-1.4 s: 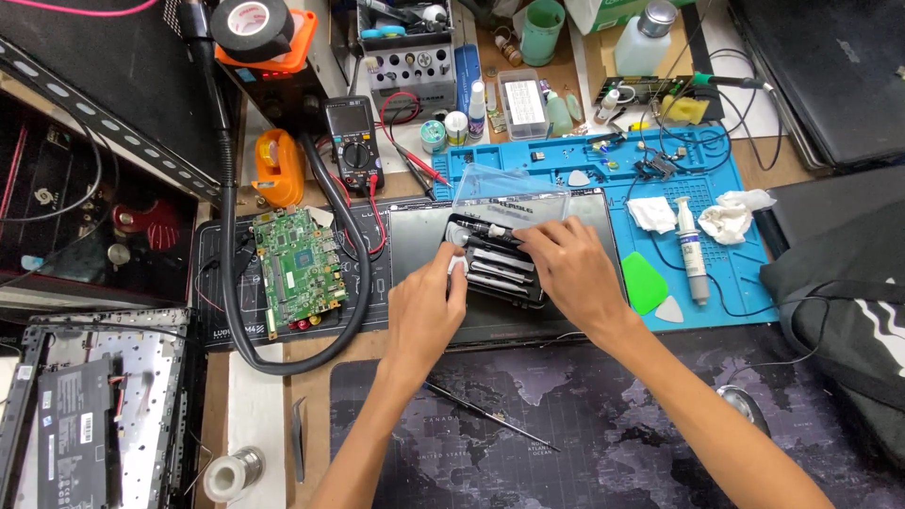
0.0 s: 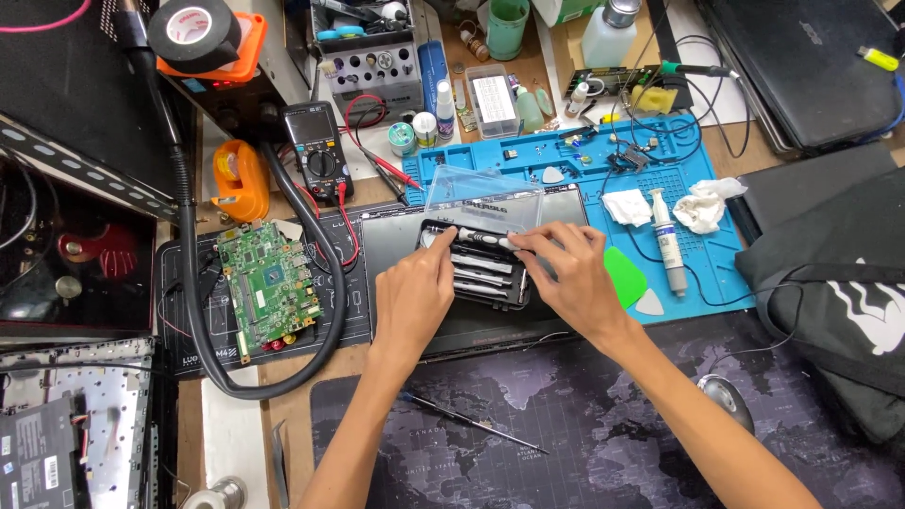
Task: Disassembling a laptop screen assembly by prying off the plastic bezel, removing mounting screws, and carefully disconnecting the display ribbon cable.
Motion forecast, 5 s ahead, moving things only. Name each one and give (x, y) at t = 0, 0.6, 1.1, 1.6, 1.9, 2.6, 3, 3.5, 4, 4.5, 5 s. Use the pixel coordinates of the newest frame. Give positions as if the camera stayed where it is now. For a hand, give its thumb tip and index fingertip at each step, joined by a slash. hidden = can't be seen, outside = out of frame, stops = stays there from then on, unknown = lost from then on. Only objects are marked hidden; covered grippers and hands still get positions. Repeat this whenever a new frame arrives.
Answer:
black tool case with clear lid: (479, 260) (482, 263) (472, 267) (479, 263) (478, 260) (485, 258) (473, 268) (459, 265) (475, 262) (571, 262) (424, 326)
black and silver screwdriver handle: (482, 238) (515, 188) (460, 235) (480, 239) (479, 237) (487, 242) hidden hidden hidden hidden hidden
small black hinge pieces: hidden hidden hidden hidden hidden hidden hidden (366, 297) (442, 332) (472, 331) (368, 377)
left hand: (442, 255)/(456, 236) (428, 252)/(439, 236) (414, 256)/(425, 242) (434, 253)/(452, 233) (429, 260)/(448, 232) (428, 264)/(443, 232) (347, 267)/(370, 236) (385, 280)/(409, 259) (442, 277)/(474, 279) (474, 274)/(504, 286) (416, 308)/(411, 334)
right hand: (519, 253)/(514, 247) (502, 201)/(500, 174) (460, 223)/(452, 204) (517, 250)/(511, 247) (521, 249)/(512, 245) (566, 209)/(564, 190) (582, 192)/(540, 172) (456, 312)/(449, 254) (472, 309)/(467, 242) (542, 281)/(576, 209) (405, 375)/(415, 282)

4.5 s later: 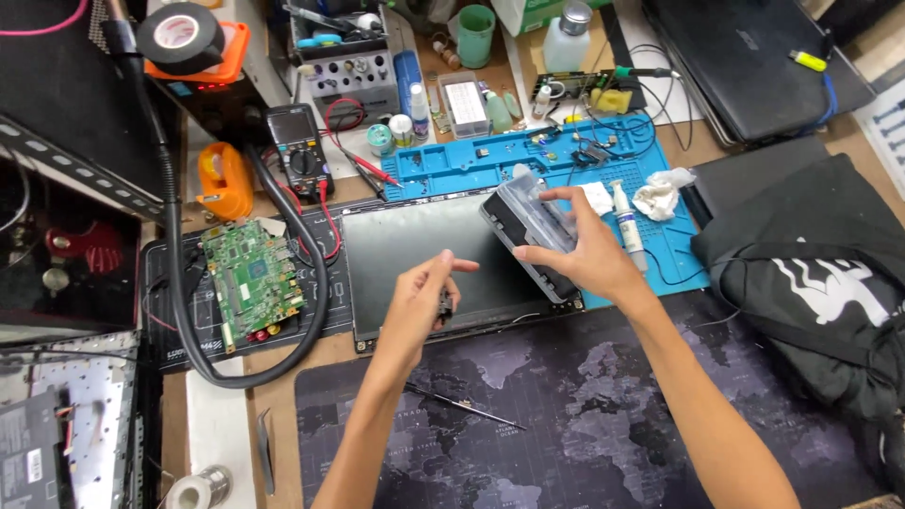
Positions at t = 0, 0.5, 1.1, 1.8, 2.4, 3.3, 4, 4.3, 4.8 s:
black tool case with clear lid: (534, 238) (405, 299) (265, 284) (231, 263) stops
long thin screwdriver with blue cap: (461, 404) (461, 404) (461, 404) (461, 404) (461, 404) (461, 404) (461, 404) (438, 397) (496, 358)
small black hinge pieces: (445, 304) (355, 346) (238, 401) (252, 357) (483, 248) (574, 152) stops
left hand: (447, 254)/(476, 266) (394, 288)/(391, 316) (193, 350)/(247, 341) (187, 340)/(244, 321) (424, 253)/(430, 240) (340, 316)/(351, 305) (343, 313)/(343, 292) (347, 307)/(351, 289) (372, 318)/(363, 295)
right hand: (509, 257)/(538, 192) (383, 343)/(391, 259) (263, 299)/(289, 270) (257, 273)/(279, 251) (475, 229)/(473, 218) (533, 212)/(546, 217) (559, 260)/(567, 245) (428, 414)/(427, 388) (492, 364)/(487, 361)

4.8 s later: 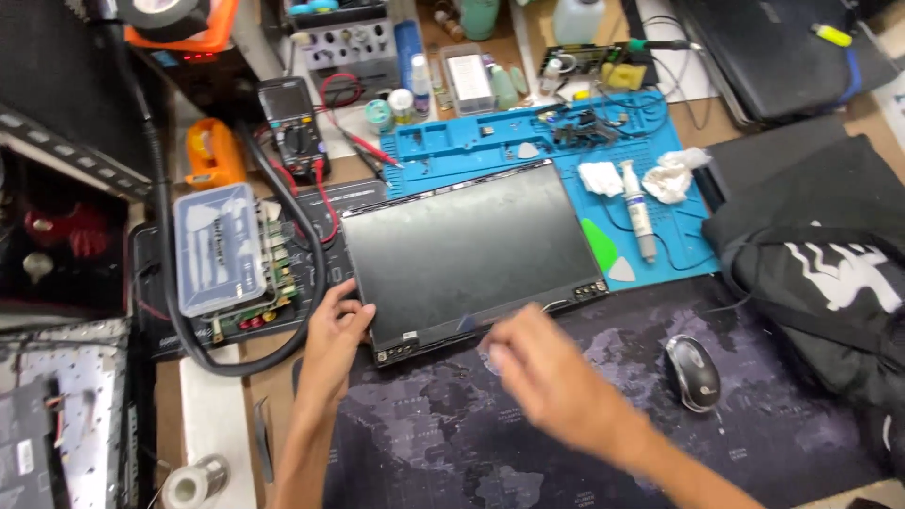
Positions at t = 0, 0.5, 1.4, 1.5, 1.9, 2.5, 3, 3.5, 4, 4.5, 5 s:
long thin screwdriver with blue cap: (498, 346) (581, 194) (556, 136) (550, 137) (540, 144) (536, 144) (527, 137) (524, 138) (533, 140) (531, 135) (525, 140)
laptop screen assembly: (474, 260) (465, 288) (470, 316) stops
left hand: (369, 304)/(359, 281) (371, 353)/(355, 326) (466, 233)/(460, 252) (475, 205)/(473, 215) (498, 193)/(502, 185) (497, 192)/(503, 188) (498, 195)/(502, 193) (532, 139)/(547, 121) (540, 147)/(557, 134) (540, 148)/(537, 137) (536, 143)/(537, 133)
right hand: (494, 353)/(489, 350) (558, 193)/(567, 199) (560, 119)/(601, 75) (551, 127)/(584, 91) (541, 132)/(569, 96) (532, 131)/(566, 93) (530, 112)/(545, 98) (530, 105)/(545, 95) (539, 107)/(559, 103) (524, 108)/(545, 94) (535, 117)/(545, 97)

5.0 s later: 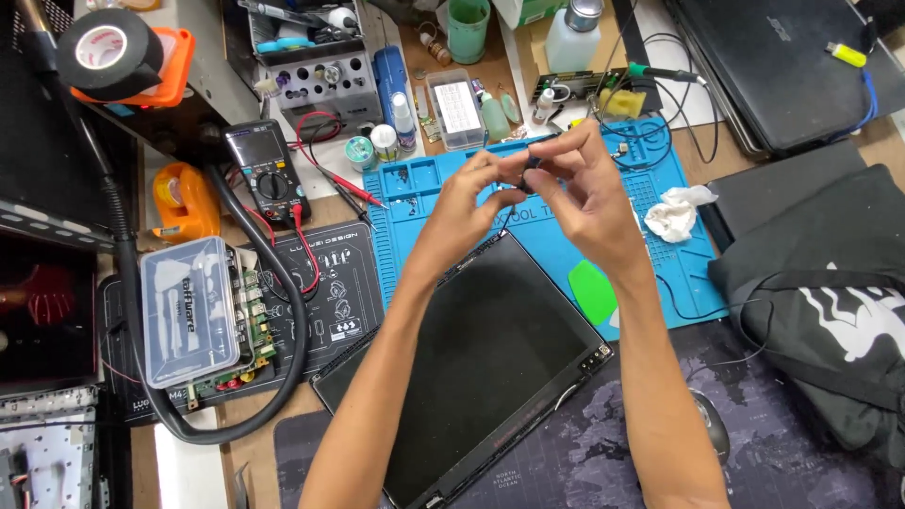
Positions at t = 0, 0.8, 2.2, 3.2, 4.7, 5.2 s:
long thin screwdriver with blue cap: (519, 188) (530, 179) (359, 305) (263, 393) (251, 394) (347, 308)
left hand: (531, 195)/(532, 184) (490, 229)/(492, 217) (313, 298)/(333, 280) (274, 403)/(280, 377) (288, 379)/(272, 393) (312, 375)/(307, 362)
right hand: (529, 174)/(540, 156) (531, 163)/(552, 126) (369, 295)/(393, 263) (259, 398)/(246, 390) (238, 433)/(217, 403) (374, 270)/(398, 230)

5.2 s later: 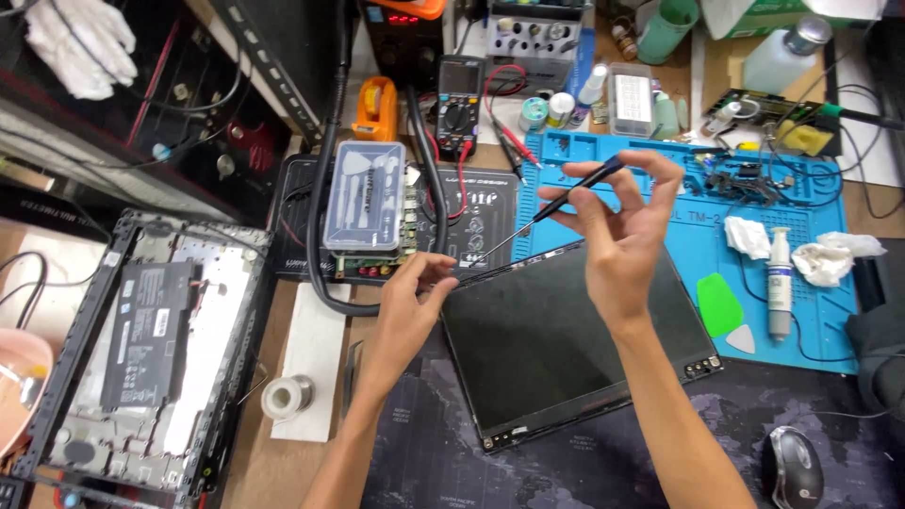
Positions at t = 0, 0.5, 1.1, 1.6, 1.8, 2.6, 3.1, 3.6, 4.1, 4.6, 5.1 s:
long thin screwdriver with blue cap: (544, 215) (795, 173) outside (767, 165) (689, 155) (505, 49) hidden hidden hidden hidden hidden
left hand: (457, 279)/(455, 266) (635, 207)/(630, 219) (642, 149)/(644, 150) (522, 198)/(529, 216) (503, 229)/(511, 237) (517, 233)/(512, 239) (518, 232)/(511, 234) (521, 233)/(515, 239) (522, 235)/(516, 240) (516, 244)/(513, 246) (420, 291)/(431, 290)
right hand: (581, 189)/(626, 156) (867, 150)/outside outside (803, 149)/(866, 146) (675, 159)/(721, 160) (504, 60)/(502, 52) (649, 187)/(631, 183) (679, 221)/(651, 220) (660, 209)/(641, 223) stops

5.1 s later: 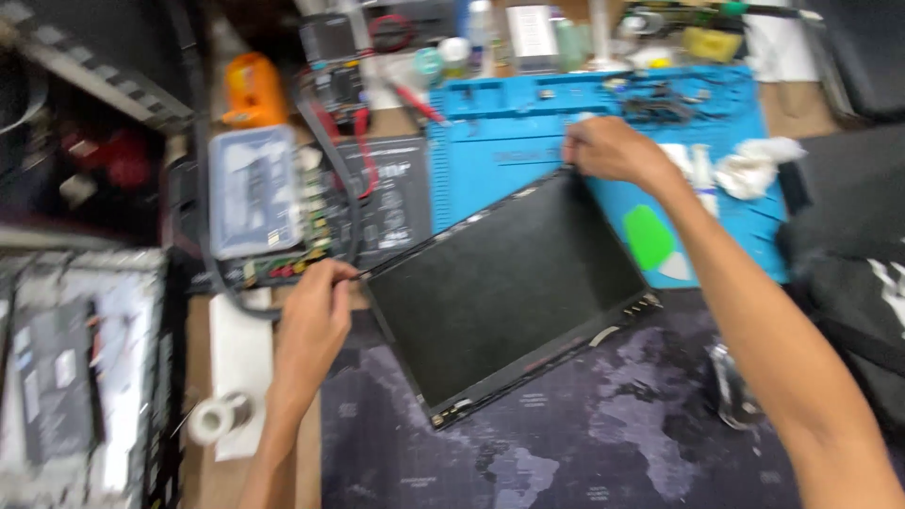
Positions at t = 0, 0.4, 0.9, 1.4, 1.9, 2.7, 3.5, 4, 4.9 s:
laptop screen assembly: (509, 293) (519, 290) (518, 291) (519, 291) (518, 290) (519, 293) (532, 299) (535, 235) (537, 248)
left hand: (341, 280)/(353, 276) (359, 286)/(361, 281) (366, 286)/(359, 281) (368, 284)/(361, 280) (388, 332)/(364, 281) (387, 333)/(363, 289) (379, 315)/(376, 296) (350, 237)/(352, 219) (351, 278)/(354, 259)
right hand: (585, 146)/(569, 164) (589, 144)/(573, 165) (589, 143)/(575, 165) (591, 144)/(575, 165) (586, 144)/(572, 163) (587, 143)/(574, 166) (621, 147)/(606, 169) (771, 129)/(729, 134) (775, 157)/(758, 136)

